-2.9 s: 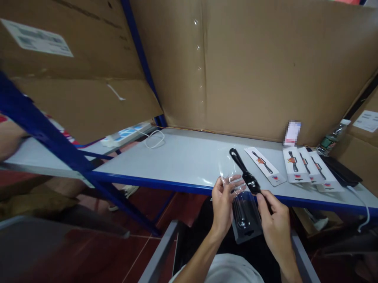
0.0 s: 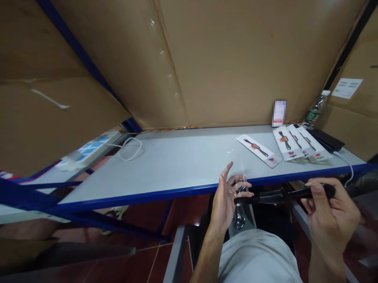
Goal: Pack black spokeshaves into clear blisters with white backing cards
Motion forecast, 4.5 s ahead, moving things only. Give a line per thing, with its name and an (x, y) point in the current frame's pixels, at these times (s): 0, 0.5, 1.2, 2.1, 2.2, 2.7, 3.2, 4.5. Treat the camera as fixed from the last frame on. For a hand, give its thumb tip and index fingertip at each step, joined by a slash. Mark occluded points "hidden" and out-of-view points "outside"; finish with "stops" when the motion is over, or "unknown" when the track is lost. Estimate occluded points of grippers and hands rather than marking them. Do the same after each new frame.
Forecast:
black spokeshave: (282, 195) (260, 201) (190, 187) (139, 203) (137, 204) (140, 204) (141, 203) (192, 188)
clear plastic blister: (239, 191) (261, 213) (194, 193) (143, 205) (141, 206) (144, 205) (144, 204) (195, 191)
white and yellow backing card: (258, 150) (258, 150) (256, 149) (245, 199) (238, 206) (240, 217) (240, 210) (212, 201)
left hand: (222, 173)/(233, 162) (257, 185)/(265, 181) (172, 184)/(182, 170) (102, 215)/(124, 191) (103, 214)/(124, 190) (100, 217)/(125, 193) (105, 214)/(128, 194) (176, 185)/(198, 172)
right hand: (309, 182)/(306, 187) (259, 164)/(258, 161) (265, 161)/(269, 154) (279, 212)/(272, 194) (272, 221)/(262, 199) (276, 230)/(263, 209) (273, 224)/(261, 204) (236, 231)/(226, 208)

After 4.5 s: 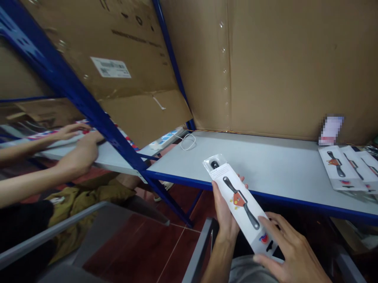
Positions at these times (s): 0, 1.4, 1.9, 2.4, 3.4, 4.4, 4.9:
clear plastic blister: (230, 191) hidden (242, 190) (235, 189) (230, 188) (227, 192) (228, 194)
white and yellow backing card: (242, 206) (243, 197) (242, 191) (235, 189) (231, 188) (227, 192) (233, 194)
right hand: (262, 248)/(256, 219) (259, 239)/(266, 224) (257, 235)/(256, 242) (263, 231)/(258, 231) (268, 219)/(265, 221) (276, 221)/(279, 235) (278, 224)/(274, 236)

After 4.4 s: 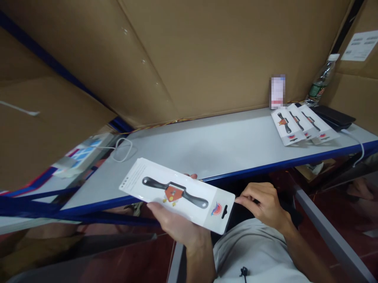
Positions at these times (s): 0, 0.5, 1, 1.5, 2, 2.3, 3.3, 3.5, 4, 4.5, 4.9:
clear plastic blister: (175, 193) (182, 192) (185, 191) (186, 192) (182, 192) (182, 192) (183, 192) (184, 191) (214, 169) (238, 145) (236, 141)
white and yellow backing card: (175, 193) (183, 192) (185, 191) (186, 192) (184, 192) (183, 192) (184, 192) (185, 191) (214, 169) (238, 145) (236, 141)
left hand: (159, 192)/(160, 183) (160, 194)/(191, 169) (159, 193)/(180, 170) (161, 194)/(181, 175) (156, 197)/(179, 176) (159, 195)/(178, 176) (166, 189)/(186, 167) (160, 192)/(177, 172) (213, 171)/(214, 162) (242, 182)/(236, 160) (237, 178)/(239, 168)
right hand: (235, 198)/(242, 207) (235, 201)/(236, 212) (234, 198)/(236, 209) (235, 203)/(237, 214) (237, 202)/(242, 212) (237, 204)/(241, 213) (237, 198)/(240, 209) (237, 198)/(238, 208) (241, 186)/(238, 199) (256, 166)/(244, 172) (262, 164)/(256, 166)

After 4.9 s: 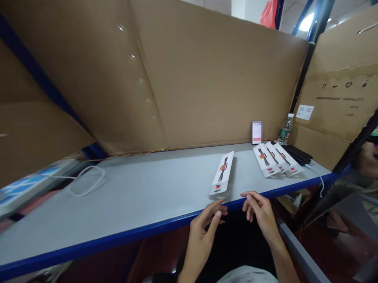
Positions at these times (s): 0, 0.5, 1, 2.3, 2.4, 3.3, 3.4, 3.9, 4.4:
clear plastic blister: (223, 173) (223, 172) (211, 175) (209, 179) stops
white and yellow backing card: (223, 173) (223, 172) (210, 176) (209, 180) stops
packaged spokeshave: (264, 159) (264, 159) (259, 161) (233, 174) stops
packaged spokeshave: (273, 157) (273, 157) (273, 157) (273, 157) (273, 157) (256, 169) stops
left hand: (222, 210)/(223, 200) (220, 209)/(225, 196) (210, 198)/(203, 183) (213, 207)/(216, 196) stops
right hand: (245, 195)/(239, 197) (272, 177)/(270, 170) (261, 179)/(258, 172) (266, 187)/(260, 182) (277, 182)/(274, 176) (265, 184)/(259, 181) (284, 177)/(281, 173) (298, 166)/(310, 165) unknown

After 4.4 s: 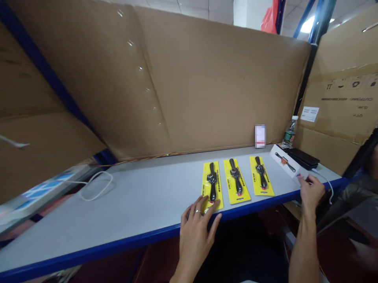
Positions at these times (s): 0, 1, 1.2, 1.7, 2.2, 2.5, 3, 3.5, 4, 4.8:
black spokeshave: (213, 179) (213, 179) (213, 179) (196, 181) (190, 182) stops
clear plastic blister: (213, 182) (213, 182) (213, 182) (196, 185) (189, 186) stops
white and yellow backing card: (212, 184) (212, 184) (212, 184) (195, 187) (188, 188) stops
packaged spokeshave: (236, 179) (236, 179) (231, 179) (213, 180) (207, 182) stops
packaged spokeshave: (261, 175) (255, 175) (247, 175) (229, 178) (224, 178) (223, 179) (223, 178) (226, 179) (229, 180) (226, 178)
packaged spokeshave: (284, 164) (270, 171) (261, 171) (243, 173) (238, 175) (239, 175) (241, 177) (244, 178) (249, 179) (247, 178)
left hand: (216, 212)/(219, 201) (216, 211)/(219, 201) (216, 210)/(218, 201) (202, 211)/(202, 204) (208, 213)/(211, 197) (206, 211)/(211, 205) stops

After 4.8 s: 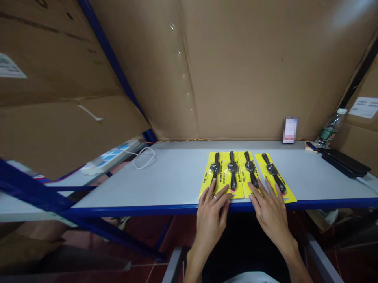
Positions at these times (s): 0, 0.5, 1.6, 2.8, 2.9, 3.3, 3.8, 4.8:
left hand: (226, 200)/(234, 197) (226, 200)/(234, 197) (235, 198)/(238, 184) (235, 198)/(234, 181) (236, 198)/(234, 182) (236, 198)/(230, 177) (235, 197)/(234, 182) (235, 197)/(233, 181)
right hand: (251, 197)/(248, 183) (251, 196)/(248, 183) (251, 196)/(254, 178) (252, 196)/(254, 177) (252, 196)/(255, 177) (252, 196)/(254, 180) (252, 197)/(253, 181) (253, 196)/(256, 178)

